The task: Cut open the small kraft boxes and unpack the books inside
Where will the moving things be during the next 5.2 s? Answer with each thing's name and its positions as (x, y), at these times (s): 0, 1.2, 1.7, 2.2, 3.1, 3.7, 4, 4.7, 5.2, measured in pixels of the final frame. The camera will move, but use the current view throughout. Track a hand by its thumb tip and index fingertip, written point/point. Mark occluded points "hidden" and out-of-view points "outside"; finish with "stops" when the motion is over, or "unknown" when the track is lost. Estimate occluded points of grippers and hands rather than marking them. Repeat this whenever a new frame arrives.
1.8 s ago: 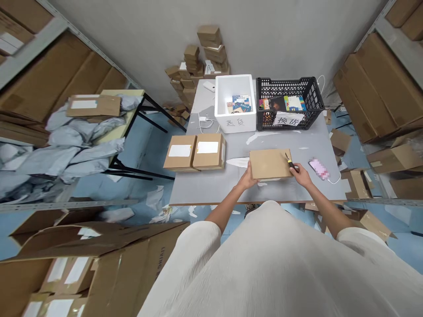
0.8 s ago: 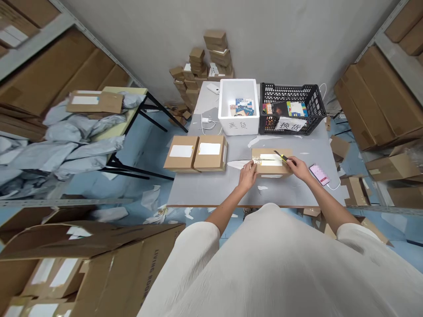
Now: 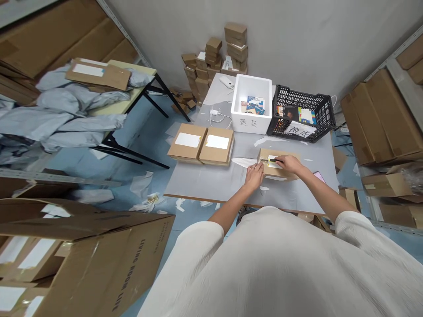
black and yellow utility knife: (274, 161) (300, 165) (315, 166) (311, 169) (303, 168) (312, 174) (309, 171) (304, 170) (304, 169)
left hand: (263, 173)/(267, 164) (266, 172)/(266, 161) (275, 175)/(278, 164) (285, 179)/(286, 166) (285, 179)/(288, 167) (288, 174)/(290, 161) (284, 165)/(289, 154) stops
right hand: (276, 162)/(273, 161) (300, 167)/(300, 168) (317, 167)/(315, 169) (312, 172)/(310, 173) (305, 170)/(302, 171) (313, 176)/(313, 180) (312, 173)/(308, 173) (305, 174)/(303, 167) (306, 173)/(304, 167)

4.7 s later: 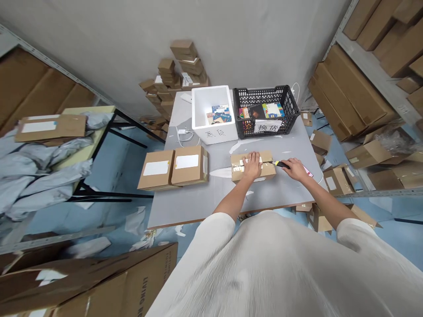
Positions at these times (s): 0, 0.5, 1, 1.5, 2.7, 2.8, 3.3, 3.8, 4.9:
black and yellow utility knife: (280, 164) (281, 163) (279, 157) (255, 155) (273, 155) (273, 156) (275, 160) (275, 168) (277, 172)
left hand: (260, 164)/(260, 152) (260, 163)/(260, 152) (260, 167)/(258, 156) (247, 180)/(249, 175) (267, 168)/(256, 155) (270, 170)/(258, 156) (252, 181)/(259, 164) (257, 183)/(262, 169) (257, 185)/(260, 172)
right hand: (282, 168)/(280, 162) (283, 166)/(281, 161) (280, 161)/(280, 156) (258, 159)/(256, 156) (272, 160)/(273, 159) (272, 160)/(274, 159) (272, 161)/(275, 162) (276, 169)/(279, 173) (279, 175)/(281, 177)

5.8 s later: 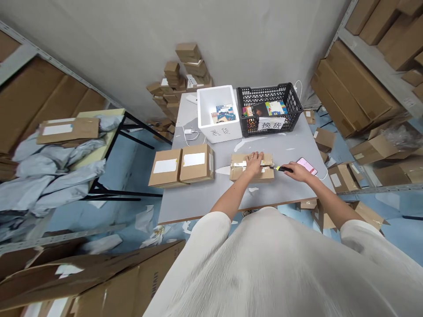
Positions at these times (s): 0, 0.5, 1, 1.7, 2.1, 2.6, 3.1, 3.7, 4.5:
black and yellow utility knife: (282, 168) (280, 168) (281, 167) (288, 160) (287, 165) (287, 165) (287, 170) stops
left hand: (260, 167)/(262, 153) (261, 164)/(261, 154) (262, 164)/(261, 155) (260, 167)/(260, 158) (253, 179)/(247, 167) (253, 178)/(246, 166) (238, 172)/(231, 161) (240, 175)/(239, 168) (241, 189)/(244, 180)
right hand: (285, 172)/(281, 167) (282, 171)/(279, 165) (283, 170)/(280, 164) (289, 166)/(289, 161) (287, 171)/(289, 169) (285, 170)/(288, 167) (270, 165)/(271, 158) (268, 155)/(267, 146) (261, 161)/(261, 152)

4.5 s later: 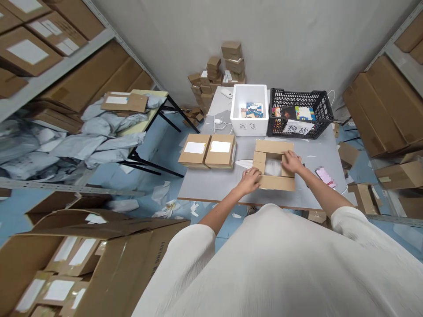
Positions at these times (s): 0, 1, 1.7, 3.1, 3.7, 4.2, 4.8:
white foam wrapping sheet: (273, 167) (273, 167) (273, 167) (278, 167) (275, 172) (293, 137) (313, 163)
left hand: (258, 183)/(263, 175) (257, 182)/(257, 165) (261, 177)/(262, 152) (260, 181)/(259, 153) (260, 180)/(259, 153) (258, 179)/(259, 153) (258, 170)/(260, 162)
right hand: (281, 162)/(282, 153) (301, 162)/(300, 151) (304, 166)/(301, 162) (265, 175)/(261, 174) (270, 167)/(269, 170) (309, 133)/(309, 132) (320, 156)/(320, 156)

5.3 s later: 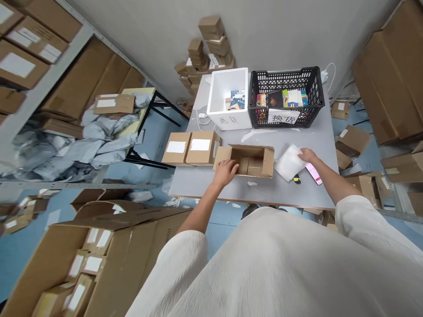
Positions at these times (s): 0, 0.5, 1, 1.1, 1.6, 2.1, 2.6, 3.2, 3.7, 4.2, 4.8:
small kraft box: (249, 162) (249, 160) (253, 160) (252, 160) (246, 150) (239, 138) (235, 138) stops
white foam wrapping sheet: (290, 163) (289, 163) (290, 160) (290, 160) (290, 160) (290, 160) (288, 163) (291, 161) (291, 161) (280, 164) (275, 162)
left hand: (237, 165)/(238, 162) (233, 174)/(220, 156) (235, 171)/(227, 155) (236, 171)/(232, 159) (227, 161)/(223, 149) (222, 151)/(213, 138) (242, 160)/(244, 151) (276, 169)/(278, 162) (280, 174)/(281, 169) (267, 178)/(268, 176) (269, 183)/(275, 176)
right hand: (298, 157)/(297, 154) (281, 165)/(282, 159) (267, 175)/(271, 167) (265, 175)/(270, 169) (258, 162)/(262, 153) (252, 149)/(257, 139) (276, 161)/(278, 156) (295, 173)/(296, 169) (294, 172)/(293, 167) (278, 177)/(272, 178) (271, 174)/(278, 169)

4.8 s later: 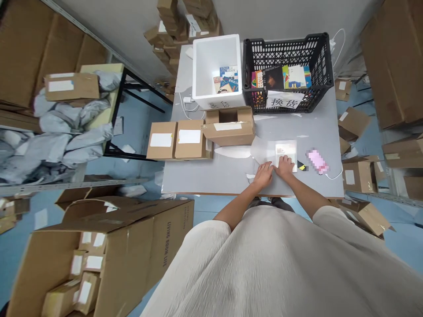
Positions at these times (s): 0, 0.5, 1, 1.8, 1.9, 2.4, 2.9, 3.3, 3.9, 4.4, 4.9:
white foam wrapping sheet: (276, 153) (272, 157) (274, 154) (270, 161) (271, 162) (272, 161) (269, 157) (278, 158) (278, 147) (263, 143) (230, 116)
small green and yellow book: hidden hidden hidden (261, 164) (262, 164) (262, 163) (262, 161) (260, 161) (250, 170) stops
left hand: (269, 176)/(275, 168) (263, 179)/(267, 169) (263, 179)/(267, 170) (255, 170)/(256, 166) (257, 173)/(258, 167) (263, 179)/(267, 174) (269, 177)/(277, 167) (269, 173)/(276, 167) (270, 155)/(270, 144) (260, 133)/(260, 129) (220, 115)/(220, 111)
right hand: (271, 165)/(278, 160) (276, 166)/(279, 158) (285, 161)/(284, 153) (276, 170)/(276, 163) (280, 170)/(280, 163) (280, 166)/(280, 159) (279, 164)/(276, 163) (284, 161)/(283, 160) (290, 150)/(287, 147) (267, 142)/(272, 128) (252, 120)/(253, 119)

